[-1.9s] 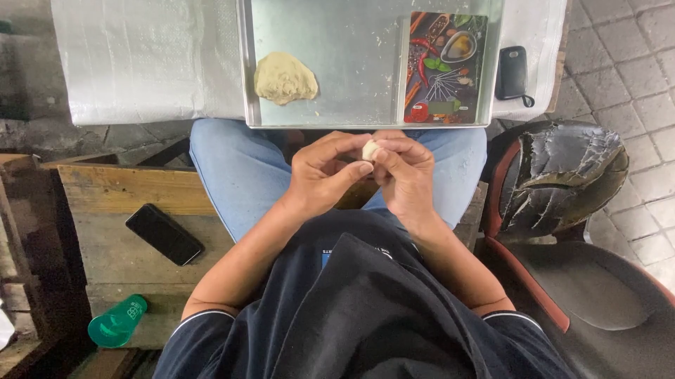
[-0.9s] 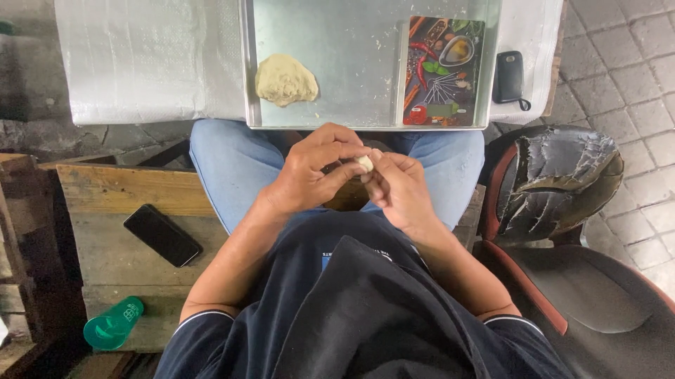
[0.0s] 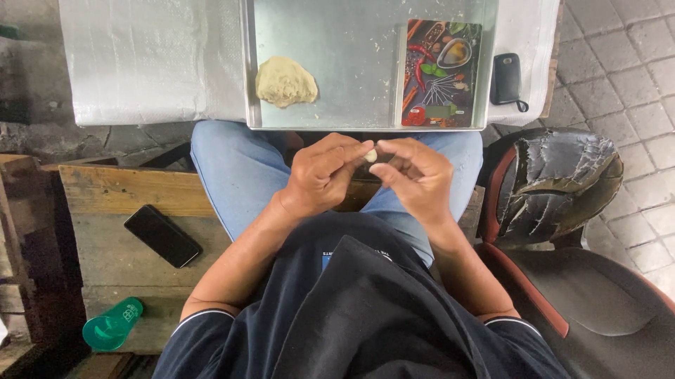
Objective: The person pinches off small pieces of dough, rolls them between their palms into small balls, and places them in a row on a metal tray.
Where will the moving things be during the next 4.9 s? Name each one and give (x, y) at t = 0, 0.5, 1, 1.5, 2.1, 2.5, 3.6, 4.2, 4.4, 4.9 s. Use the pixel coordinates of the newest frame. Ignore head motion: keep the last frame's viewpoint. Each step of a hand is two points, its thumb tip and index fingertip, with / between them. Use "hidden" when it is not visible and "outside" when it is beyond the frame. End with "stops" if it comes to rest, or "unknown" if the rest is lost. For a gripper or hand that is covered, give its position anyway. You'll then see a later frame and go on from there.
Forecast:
small dough piece: (371, 155) (370, 176) (369, 160) (364, 203) (375, 163) (372, 177) (364, 121) (357, 138) stops
left hand: (367, 155)/(372, 147) (366, 174)/(376, 161) (363, 158)/(367, 159) (363, 202)/(365, 202) (368, 168)/(368, 157) (371, 176)/(377, 160) (353, 152)/(358, 132) (349, 150)/(351, 144) (351, 139)/(359, 137) (353, 146)/(356, 119)
right hand: (372, 165)/(378, 146) (377, 167)/(375, 176) (367, 166)/(372, 155) (369, 212)/(363, 190) (375, 164)/(378, 167) (375, 170)/(380, 179) (379, 126)/(372, 122) (365, 139)/(359, 126) (362, 130)/(363, 124) (368, 133)/(363, 125)

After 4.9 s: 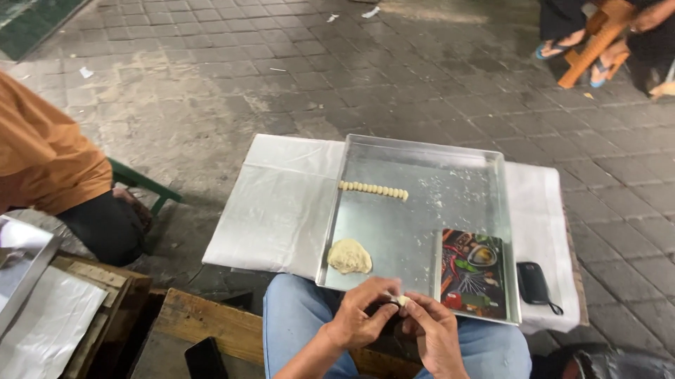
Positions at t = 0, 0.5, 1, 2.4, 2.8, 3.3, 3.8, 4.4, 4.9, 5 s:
left hand: (395, 304)/(399, 283) (400, 309)/(402, 294) (398, 304)/(403, 304) (396, 305)/(400, 303) (395, 303)/(399, 304) (393, 302)/(402, 303) (393, 300)/(399, 296) (393, 301)/(401, 299) (392, 304)/(397, 300) (393, 305)/(399, 305)
right hand: (409, 302)/(405, 295) (406, 308)/(404, 301) (401, 316)/(405, 305) (401, 313)/(402, 306) stops

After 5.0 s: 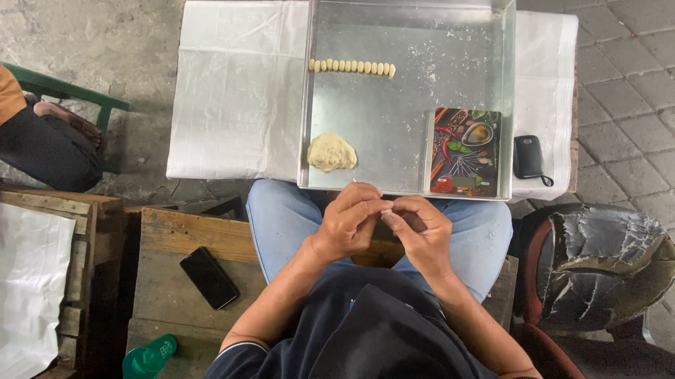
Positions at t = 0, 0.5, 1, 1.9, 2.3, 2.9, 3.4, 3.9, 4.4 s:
left hand: (383, 206)/(389, 206) (378, 206)/(389, 199) (377, 204)/(389, 204) (380, 203)/(393, 197) (386, 208)/(388, 210) (387, 218)/(385, 204) (388, 217)/(393, 213) (363, 196)/(374, 182) (407, 251)/(411, 178)
right hand: (387, 211)/(390, 206) (387, 215)/(389, 206) (386, 213)/(389, 206) (390, 214)/(394, 204) (394, 214)/(399, 208) (392, 223)/(400, 214) (393, 223)/(399, 216) (390, 223)/(391, 215) (383, 230)/(376, 185)

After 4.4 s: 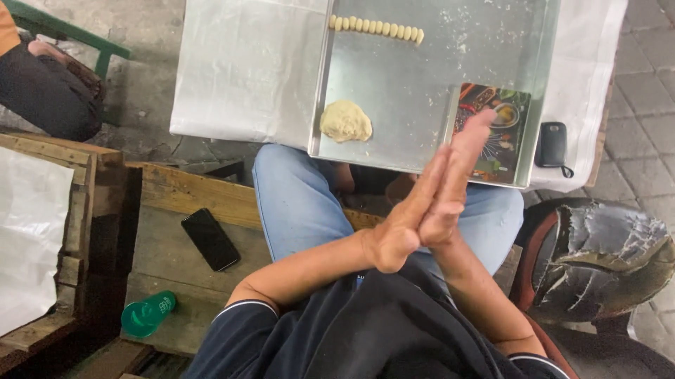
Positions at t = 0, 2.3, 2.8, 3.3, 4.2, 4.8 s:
left hand: (431, 230)/(443, 153) (423, 135)/(459, 136) (369, 140)/(426, 118) (359, 155)/(421, 127) (350, 131)/(418, 106) (367, 209)/(399, 148)
right hand: (402, 205)/(401, 157) (380, 196)/(423, 128) (366, 262)/(387, 178) (368, 257)/(393, 179) (371, 236)/(390, 154) (364, 239)/(378, 151)

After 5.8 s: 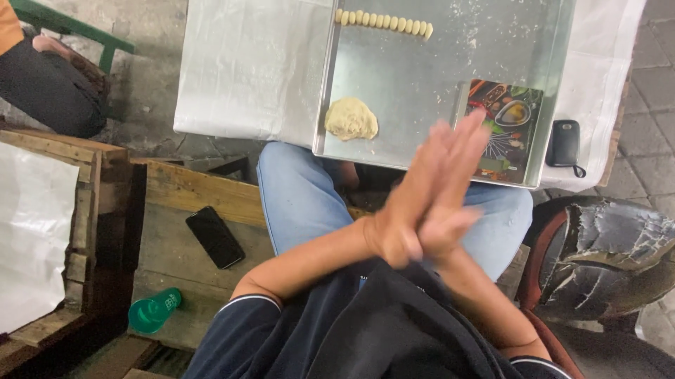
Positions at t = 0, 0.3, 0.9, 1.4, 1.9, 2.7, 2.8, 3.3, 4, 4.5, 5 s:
left hand: (412, 240)/(441, 145) (450, 253)/(480, 174) (473, 301)/(529, 247) (469, 247)/(500, 172) (471, 292)/(510, 219) (454, 251)/(476, 171) (447, 237)/(461, 156) (461, 291)/(511, 228) (448, 226)/(467, 145) (375, 152)/(442, 136) (378, 122)/(449, 126)
right hand: (478, 210)/(457, 139) (491, 197)/(436, 148) (517, 178)/(449, 135) (466, 222)/(486, 157) (503, 207)/(464, 130) (469, 251)/(481, 176) (500, 197)/(449, 136) (530, 194)/(483, 132) (538, 274)/(532, 163) (379, 264)/(392, 187) (376, 245)/(391, 167)

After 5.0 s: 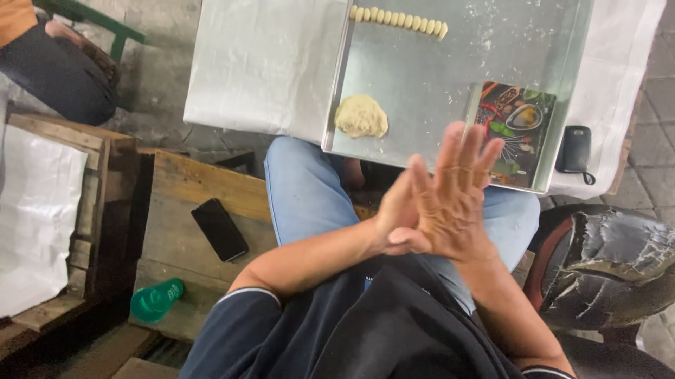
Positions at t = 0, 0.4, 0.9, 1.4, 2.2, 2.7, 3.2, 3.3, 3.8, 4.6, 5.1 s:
small dough piece: hidden hidden hidden hidden hidden (411, 150) (450, 78) (453, 62) (450, 30) stops
left hand: (392, 120)/(463, 127) (392, 143)/(462, 145) (382, 208)/(415, 165) (403, 153)/(442, 82) (421, 114)/(420, 59) (364, 88)/(381, 68) (302, 164)/(291, 140) (302, 164)/(292, 141) (304, 163)/(294, 140) (309, 163)/(295, 140) (316, 168)/(299, 143)
right hand: (384, 243)/(404, 165) (387, 240)/(409, 160) (393, 226)/(431, 153) (494, 160)/(494, 122) (450, 176)/(425, 129) (426, 145)/(404, 131) (446, 79)/(448, 75) (453, 62)/(450, 59) (456, 21)/(449, 27) (431, 73)/(429, 77) (362, 130)/(364, 120)

